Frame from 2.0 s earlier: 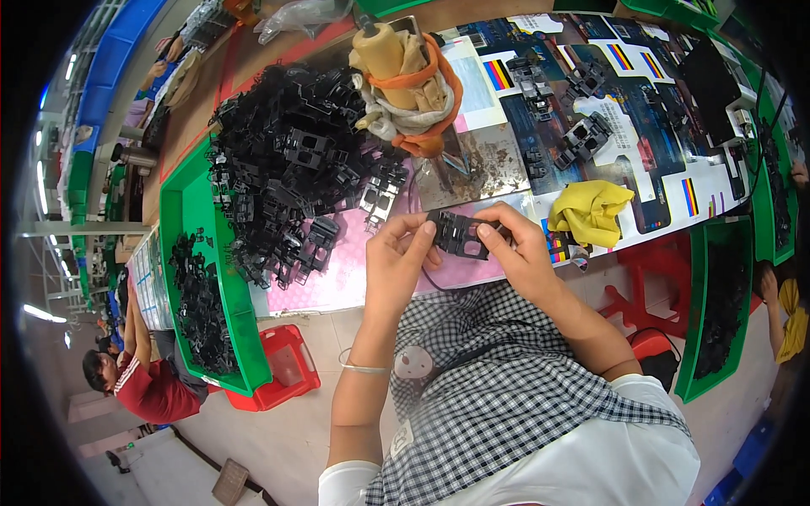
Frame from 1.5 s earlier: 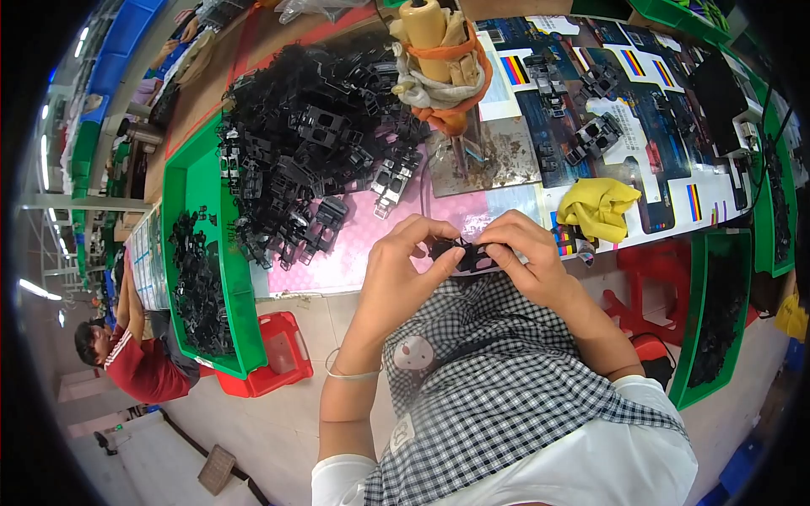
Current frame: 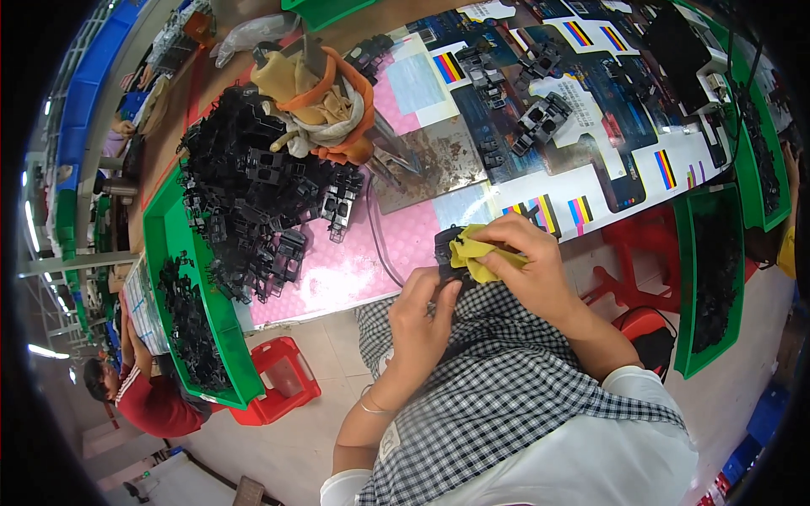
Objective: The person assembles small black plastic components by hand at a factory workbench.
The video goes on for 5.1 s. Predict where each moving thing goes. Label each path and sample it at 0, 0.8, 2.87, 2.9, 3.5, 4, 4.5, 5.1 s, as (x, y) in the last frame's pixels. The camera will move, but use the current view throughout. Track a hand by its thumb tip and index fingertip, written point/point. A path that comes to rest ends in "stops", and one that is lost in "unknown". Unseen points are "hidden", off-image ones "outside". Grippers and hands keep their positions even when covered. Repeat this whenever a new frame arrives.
black plastic frame part: (451, 256) (432, 252) (416, 248) (417, 247) (420, 227) (423, 217) stops
yellow cloth: (480, 254) (568, 211) (566, 184) stops
left hand: (453, 284)/(448, 278) (436, 274)/(439, 273) (380, 230)/(402, 223) (380, 230)/(404, 223) (392, 213)/(414, 213) (389, 199)/(414, 210) stops
right hand: (490, 252)/(486, 235) (520, 246)/(524, 215) (445, 246)/(434, 244) (444, 245)/(434, 243) (448, 222)/(434, 222) (449, 211)/(435, 212) stops

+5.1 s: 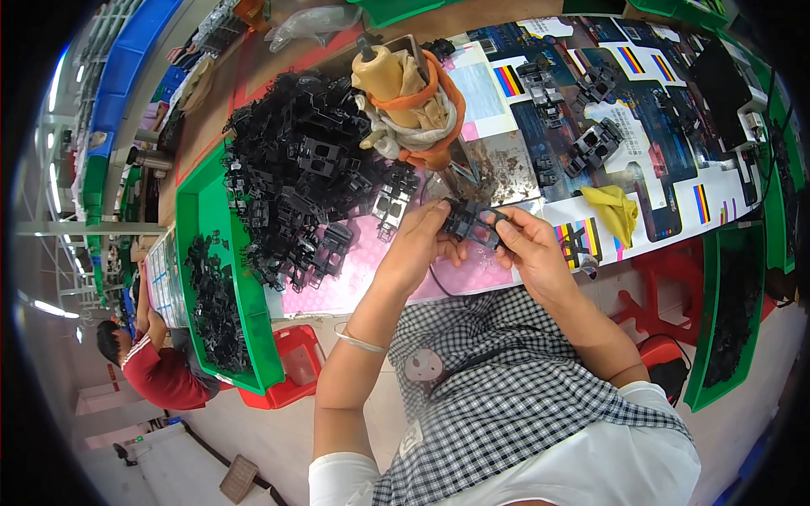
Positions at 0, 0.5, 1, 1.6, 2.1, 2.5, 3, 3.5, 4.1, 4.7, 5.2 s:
black plastic frame part: (472, 224) (472, 224) (472, 243) (477, 283) (474, 285) (483, 291) (470, 282) (473, 284) (472, 273) (473, 279) (472, 284)
yellow cloth: (613, 210) (613, 210) (613, 210) (613, 210) (613, 210) (613, 210) (613, 210) (613, 210) (555, 237) (501, 259) (498, 275)
left hand: (444, 204)/(463, 213) (445, 205)/(464, 213) (442, 226)/(461, 225) (463, 276)/(464, 265) (460, 272)/(461, 264) (466, 278)/(472, 276) (484, 298)/(479, 265) (484, 291)/(482, 270) (485, 282)/(482, 264) (487, 286)/(483, 268) (484, 289)/(475, 266)
right hand: (499, 224)/(486, 219) (501, 223)/(487, 220) (499, 244)/(486, 241) (494, 277)/(492, 262) (514, 282)/(520, 279) (503, 286)/(496, 269) (494, 284)/(492, 273) (501, 282)/(498, 272) (569, 246)/(563, 231) (506, 289)/(506, 276) (509, 280)/(508, 265)

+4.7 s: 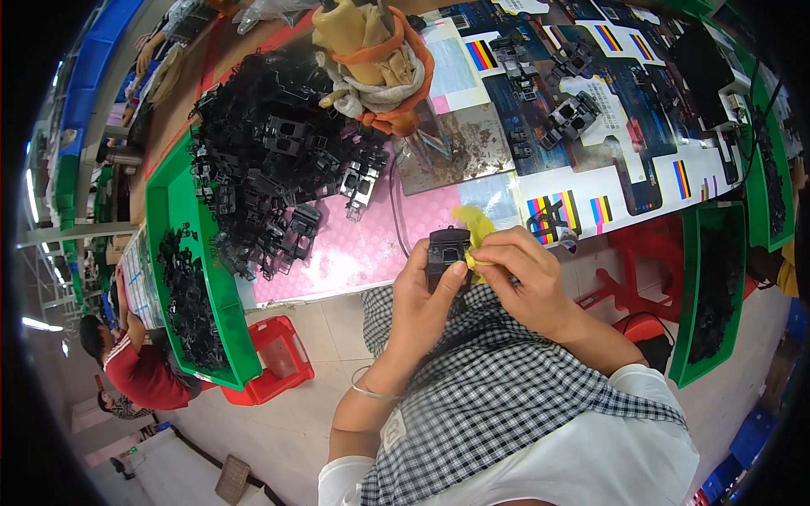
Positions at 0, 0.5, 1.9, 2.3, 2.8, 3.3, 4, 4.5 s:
black plastic frame part: (448, 257) (447, 261) (427, 229) (425, 213) stops
yellow cloth: (476, 234) (474, 251) (558, 211) stops
left hand: (462, 263)/(457, 245) (460, 266)/(449, 243) (434, 229)/(436, 219) (420, 204)/(432, 196) (423, 194)/(435, 185) stops
right hand: (483, 266)/(482, 252) (485, 256)/(483, 240) (475, 241)/(477, 218) (448, 228)/(452, 218) (450, 217)/(451, 209) stops

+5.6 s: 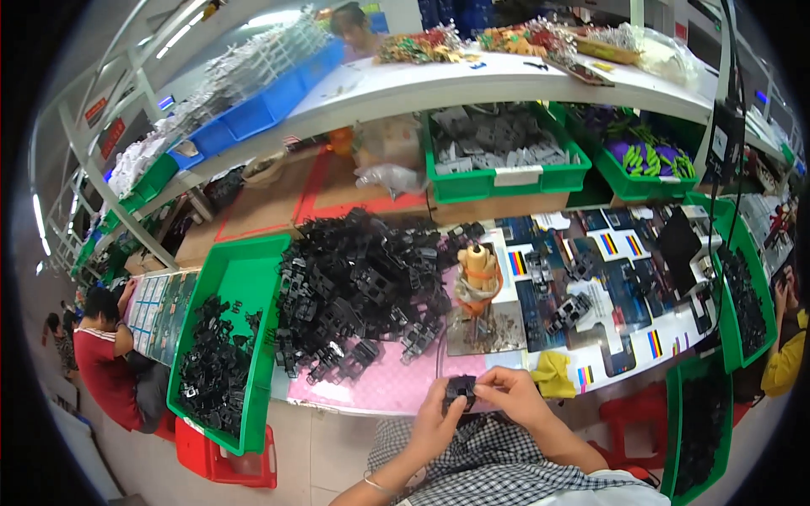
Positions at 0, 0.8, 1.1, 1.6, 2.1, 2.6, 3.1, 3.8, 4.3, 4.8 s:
black plastic frame part: (461, 392) (426, 389) (425, 395) (436, 384) (462, 384) (482, 377) (481, 359) (480, 353) (479, 353) (475, 359)
yellow cloth: (552, 374) (555, 358) (555, 361) (557, 369) (570, 353) stops
left hand: (464, 399)/(460, 383) (431, 394)/(433, 382) (428, 398)/(431, 386) (440, 386)/(444, 374) (466, 387)/(466, 372) (480, 380)/(479, 369) (472, 358)/(475, 353) (473, 349)/(475, 347) (473, 349)/(476, 347) (469, 357)/(472, 352)
right hand: (477, 388)/(477, 385) (527, 376)/(528, 380) (549, 361)/(557, 355) (558, 353)/(561, 354) (533, 366)/(531, 353) (497, 363)/(494, 362) (496, 343)/(493, 347) (496, 336)/(493, 340) (496, 336)/(493, 340) (494, 344)/(490, 346)

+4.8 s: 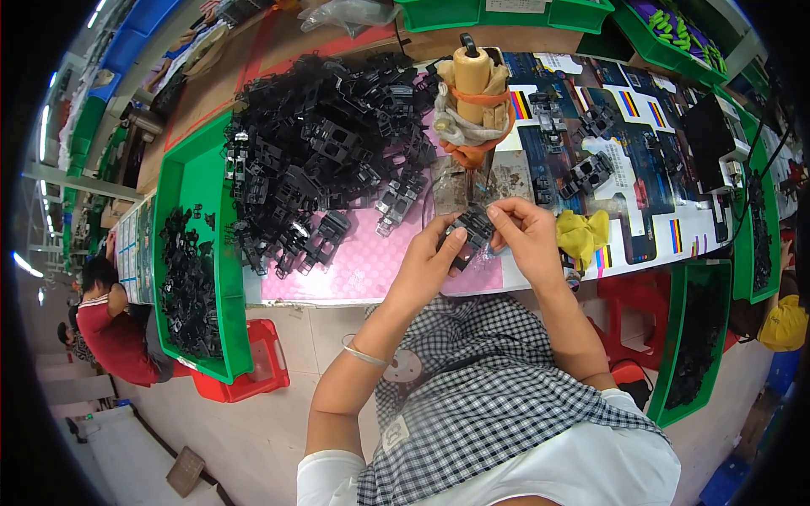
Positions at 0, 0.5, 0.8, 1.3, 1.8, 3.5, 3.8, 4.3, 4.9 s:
black plastic frame part: (471, 233) (446, 235) (451, 226) (457, 222) (431, 233) (205, 199) stops
left hand: (463, 230)/(465, 222) (439, 235)/(441, 220) (446, 221)/(442, 208) (454, 215)/(444, 202) (421, 234)/(413, 218) (175, 229)/(180, 225) (247, 253)/(267, 258) (417, 305)/(436, 307) (437, 312)/(451, 305)
right hand: (493, 212)/(488, 214) (510, 226)/(502, 221) (522, 226)/(516, 222) (522, 226)/(515, 223) (530, 224)/(524, 225) (532, 216)/(528, 217) (518, 235)/(515, 227) (488, 266)/(482, 268) (487, 266)/(476, 266)

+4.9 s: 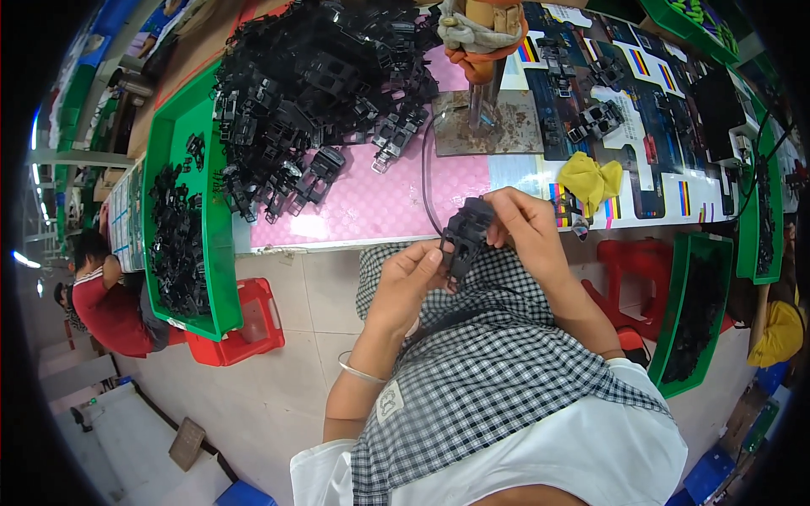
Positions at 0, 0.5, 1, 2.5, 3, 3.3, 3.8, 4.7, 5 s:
black plastic frame part: (195, 151) (195, 151) (195, 151) (195, 151) (201, 141) (178, 146) (367, 227) (466, 180) (475, 171)
black plastic frame part: (466, 237) (464, 231) (606, 178) hidden hidden hidden hidden (658, 168) (658, 168)
left hand: (438, 253)/(452, 247) (455, 262)/(478, 258) (470, 265)/(487, 270) (206, 240)/(200, 230) (201, 147)/(196, 141) (173, 152)/(173, 152) (351, 224)/(373, 206) (451, 176)/(457, 169) (458, 164)/(465, 161)
right hand: (492, 203)/(480, 204) (482, 209)/(481, 211) (625, 180)/(618, 182) (459, 235)/(469, 229) (459, 217)/(476, 221) (464, 214)/(482, 221) (440, 216)/(433, 177) (493, 175)/(485, 173) (500, 163)/(492, 161)

